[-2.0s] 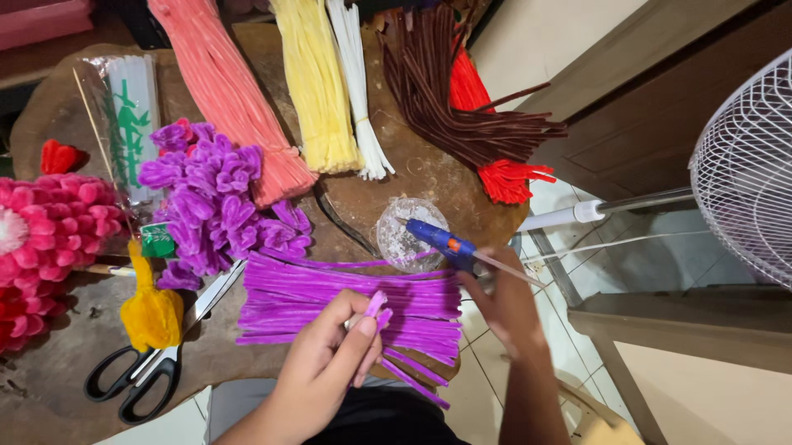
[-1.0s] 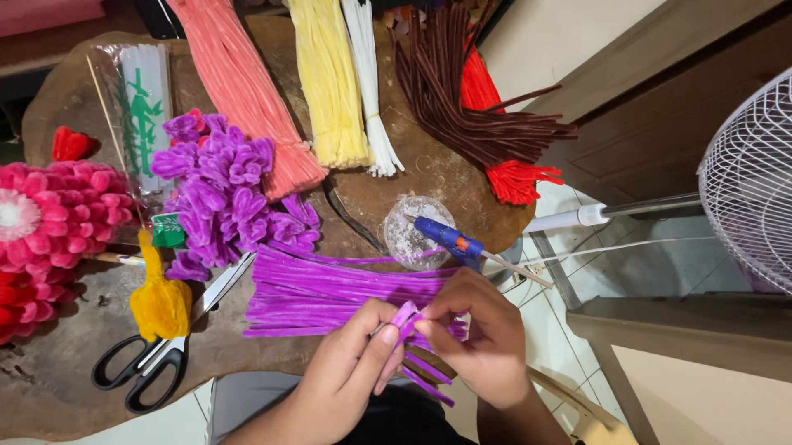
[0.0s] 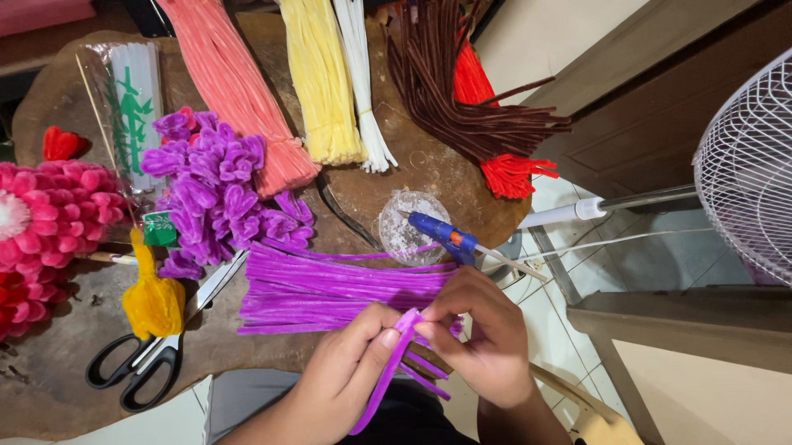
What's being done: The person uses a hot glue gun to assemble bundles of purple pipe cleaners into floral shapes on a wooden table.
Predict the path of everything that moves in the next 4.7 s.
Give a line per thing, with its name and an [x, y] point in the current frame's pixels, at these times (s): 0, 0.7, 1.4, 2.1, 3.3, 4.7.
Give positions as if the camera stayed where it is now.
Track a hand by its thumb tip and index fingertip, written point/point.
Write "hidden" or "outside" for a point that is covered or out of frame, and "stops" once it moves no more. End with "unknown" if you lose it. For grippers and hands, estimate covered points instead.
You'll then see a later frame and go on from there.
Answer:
folded purple pipe cleaner: [394, 358] [395, 361] [396, 365] [395, 346] [407, 341] [392, 363]
left hand: [394, 337]/[409, 335] [399, 338]/[413, 338] [402, 342]/[404, 353] [404, 358]/[387, 362] [404, 346]/[411, 357] [400, 335]/[409, 346]
right hand: [417, 320]/[428, 320] [417, 322]/[423, 297] [416, 329]/[424, 303] [420, 337]/[427, 305] [438, 331]/[436, 296] [453, 309]/[429, 287]

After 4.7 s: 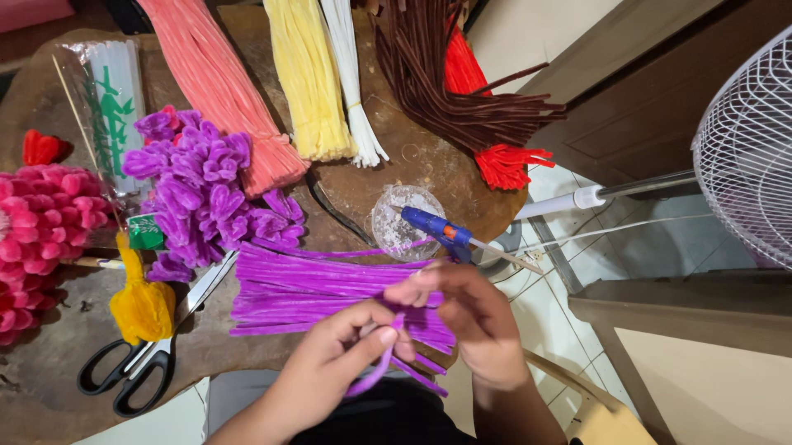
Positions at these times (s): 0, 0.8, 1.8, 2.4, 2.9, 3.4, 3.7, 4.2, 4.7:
folded purple pipe cleaner: [384, 362] [338, 295] [325, 285] [318, 291] [308, 293] [323, 307] [326, 305] [376, 321] [381, 327]
left hand: [392, 333]/[403, 344] [298, 246]/[300, 245] [259, 260]/[273, 254] [248, 271]/[263, 264] [243, 278]/[258, 271] [288, 247]/[293, 251] [312, 254]/[328, 258] [371, 295]/[376, 307] [374, 309]/[387, 316]
right hand: [444, 306]/[419, 284] [353, 366]/[373, 338] [392, 320]/[400, 322] [366, 327]/[387, 305] [375, 312]/[382, 309] [361, 372]/[354, 362] [347, 395]/[337, 382] [378, 316]/[397, 297] [378, 317]/[416, 313]

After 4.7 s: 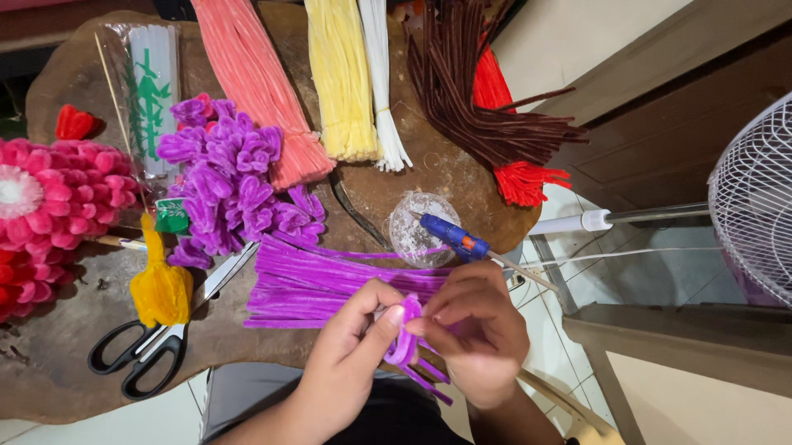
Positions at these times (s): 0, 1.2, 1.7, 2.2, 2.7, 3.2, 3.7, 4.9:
folded purple pipe cleaner: [405, 331] [406, 333] [419, 318] [420, 323] [417, 315] [406, 340] [398, 359] [397, 305]
left hand: [398, 312]/[408, 321] [423, 340]/[419, 330] [413, 324]/[425, 349] [419, 333]/[426, 350] [419, 322]/[403, 329] [421, 322]/[431, 353] [417, 329]/[441, 342] [373, 280]/[382, 279]
right hand: [403, 321]/[443, 320] [419, 313]/[429, 315] [441, 303]/[420, 304] [434, 310]/[426, 316] [427, 309]/[420, 305] [424, 304]/[414, 312] [424, 312]/[414, 315] [397, 341]/[421, 313]

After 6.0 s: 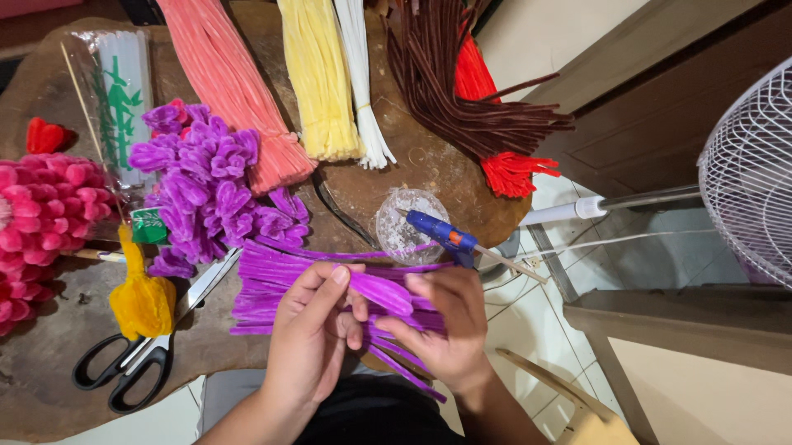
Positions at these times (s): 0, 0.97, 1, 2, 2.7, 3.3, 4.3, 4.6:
blue hot glue gun: [445, 235] [445, 235] [445, 235] [445, 235] [445, 235] [445, 235] [514, 217] [550, 254]
folded purple pipe cleaner: [381, 293] [383, 298] [383, 299] [379, 305] [378, 309] [365, 309] [385, 295] [422, 309]
left hand: [344, 273]/[358, 275] [348, 289]/[364, 287] [349, 290]/[364, 289] [346, 292]/[364, 282] [345, 295]/[364, 288] [337, 305]/[348, 287] [372, 287]/[373, 277] [411, 295]/[415, 280]
right hand: [378, 324]/[414, 279] [405, 317]/[411, 294] [408, 318]/[413, 292] [396, 316]/[405, 314] [398, 330]/[411, 322] [382, 356]/[396, 311] [529, 228]/[498, 228] [561, 277]/[535, 235]

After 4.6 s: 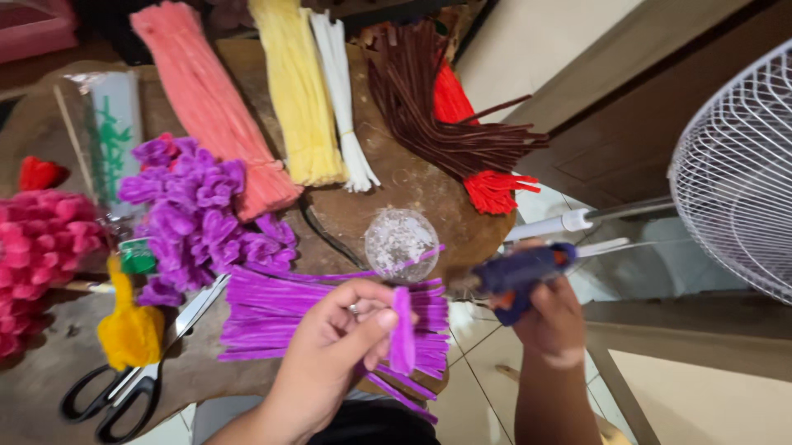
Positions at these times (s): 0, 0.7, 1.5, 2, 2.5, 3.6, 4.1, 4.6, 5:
blue hot glue gun: [522, 272] [515, 303] [498, 312] [503, 309] [500, 303] [462, 220] [424, 240] [420, 228] [450, 201]
folded purple pipe cleaner: [402, 330] [396, 360] [381, 361] [379, 360] [376, 360] [325, 332] [327, 331] [367, 281] [359, 279]
clear round plastic dish: [401, 245] [401, 245] [401, 245] [401, 245] [401, 245] [401, 245] [401, 245] [397, 227] [401, 204]
left hand: [391, 317]/[395, 302] [385, 340]/[395, 324] [376, 340]/[382, 324] [373, 339]/[379, 324] [372, 343]/[375, 326] [314, 318]/[317, 306] [316, 316]/[321, 305] [364, 269]/[364, 265] [356, 269]/[356, 263]
right hand: [538, 292]/[513, 252] [532, 317]/[503, 281] [521, 327]/[510, 286] [521, 332]/[512, 281] [517, 322]/[516, 278] [458, 260]/[468, 228] [427, 269]/[431, 236] [422, 254]/[426, 233] [445, 222]/[460, 197]

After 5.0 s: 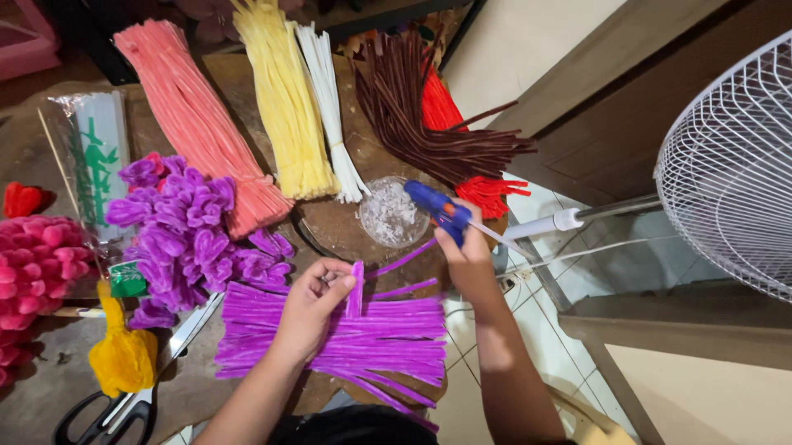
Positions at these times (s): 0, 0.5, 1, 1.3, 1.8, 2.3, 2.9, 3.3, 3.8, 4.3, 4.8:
blue hot glue gun: [442, 209] [428, 212] [421, 215] stops
folded purple pipe cleaner: [355, 289] [359, 294] [369, 322] [377, 331] [380, 346] [380, 350] [389, 356] [390, 354] [394, 351] [390, 347] [381, 346]
left hand: [352, 279]/[352, 273] [351, 280]/[352, 275] [358, 307]/[371, 289] [365, 317]/[374, 303] [376, 331]/[379, 314] [378, 337]/[374, 324] [389, 356]/[383, 342] [390, 353]/[389, 340] [388, 349]/[394, 339] [385, 344]/[389, 334] [400, 354]/[417, 364]
right hand: [439, 229]/[452, 203] [430, 230]/[434, 198] [453, 272]/[455, 275] [407, 398]/[413, 330] [397, 395]/[395, 373] [398, 381]/[406, 372] [397, 339]/[411, 335] [400, 340]/[408, 331] [398, 341]/[397, 316] [398, 330]/[389, 329] [403, 320]/[394, 330]

